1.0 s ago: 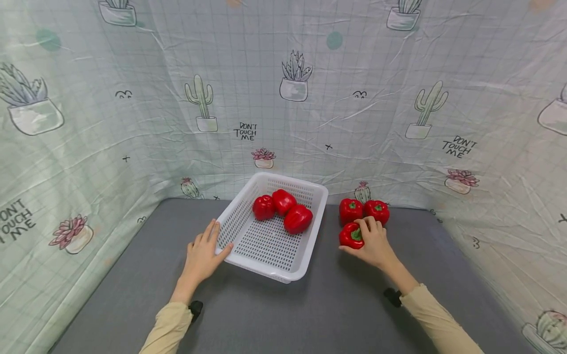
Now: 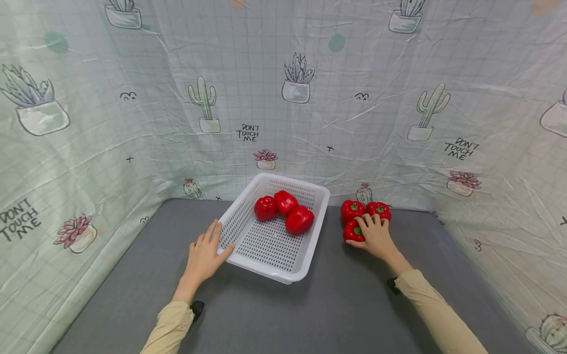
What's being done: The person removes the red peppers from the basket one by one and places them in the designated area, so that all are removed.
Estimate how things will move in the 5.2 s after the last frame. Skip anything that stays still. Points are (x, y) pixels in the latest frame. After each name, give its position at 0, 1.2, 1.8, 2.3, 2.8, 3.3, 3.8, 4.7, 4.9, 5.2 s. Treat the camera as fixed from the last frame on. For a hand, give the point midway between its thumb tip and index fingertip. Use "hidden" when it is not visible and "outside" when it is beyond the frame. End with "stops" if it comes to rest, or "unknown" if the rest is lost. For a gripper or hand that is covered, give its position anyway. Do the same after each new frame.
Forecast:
right hand: (351, 232) (349, 232) (349, 232) (350, 227) (335, 218) (314, 194) (286, 178) (281, 192) (282, 195) (281, 198)

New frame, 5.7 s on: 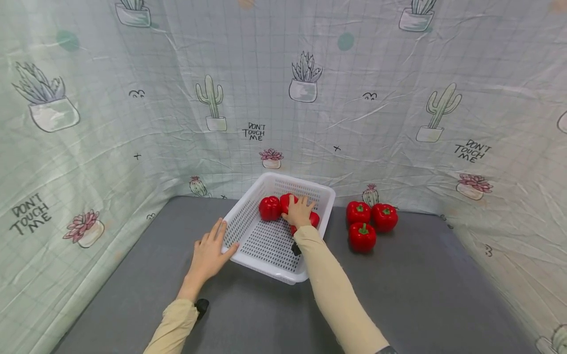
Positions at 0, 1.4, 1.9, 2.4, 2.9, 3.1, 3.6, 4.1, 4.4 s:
red bell pepper: (288, 204) (288, 195) (286, 187) (288, 183) (293, 184) (300, 189) (322, 199) (352, 212) (366, 219)
right hand: (286, 205) (282, 194) (279, 185) (280, 179) (288, 179) (295, 184) (316, 194) (345, 210) (360, 217)

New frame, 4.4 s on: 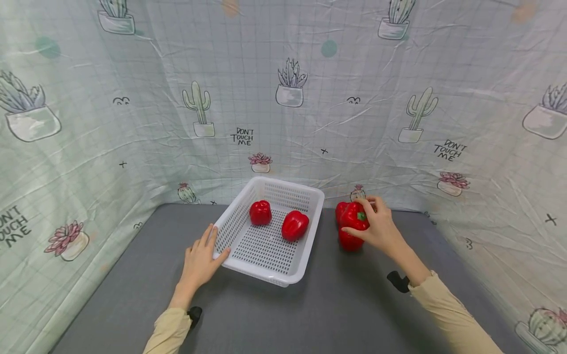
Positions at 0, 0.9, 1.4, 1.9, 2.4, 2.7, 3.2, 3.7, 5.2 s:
red bell pepper: (354, 217) (385, 231) (382, 232) (378, 233) stops
right hand: (349, 216) (378, 228) (376, 232) (371, 233) (368, 236) (370, 234) (369, 234) (369, 231) (306, 223)

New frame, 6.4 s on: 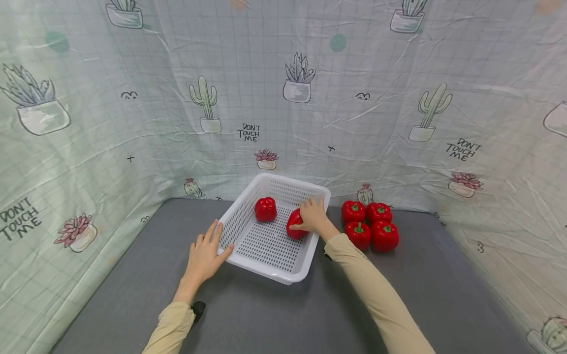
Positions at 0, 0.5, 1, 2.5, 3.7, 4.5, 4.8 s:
red bell pepper: (298, 224) (296, 225) (296, 225) (301, 217) (341, 233) (359, 253) (363, 257)
right hand: (294, 217) (292, 219) (290, 220) (296, 215) (334, 233) (353, 254) (357, 257)

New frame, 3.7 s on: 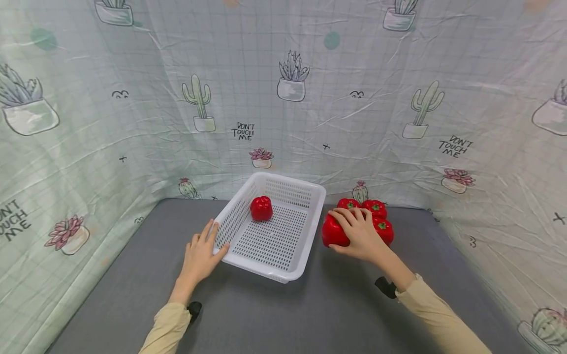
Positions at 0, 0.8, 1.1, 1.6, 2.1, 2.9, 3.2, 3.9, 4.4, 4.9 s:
red bell pepper: (337, 231) (354, 250) stops
right hand: (329, 231) (349, 251) (352, 255) (350, 256) (350, 257) (348, 256) (347, 255) (334, 223) (306, 190) (277, 171)

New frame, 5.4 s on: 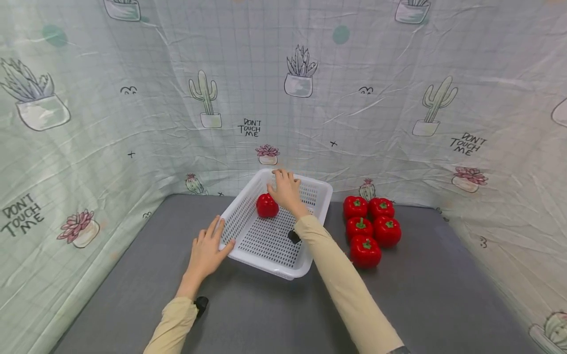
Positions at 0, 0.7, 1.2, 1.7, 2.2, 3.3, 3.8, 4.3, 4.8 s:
red bell pepper: (268, 206) (268, 206) (265, 207) (268, 214) (267, 214) (264, 212) (267, 206) (278, 203) (288, 208)
right hand: (268, 177) (259, 197) (259, 206) (262, 213) (262, 215) (257, 207) (259, 203) (267, 199) (283, 211)

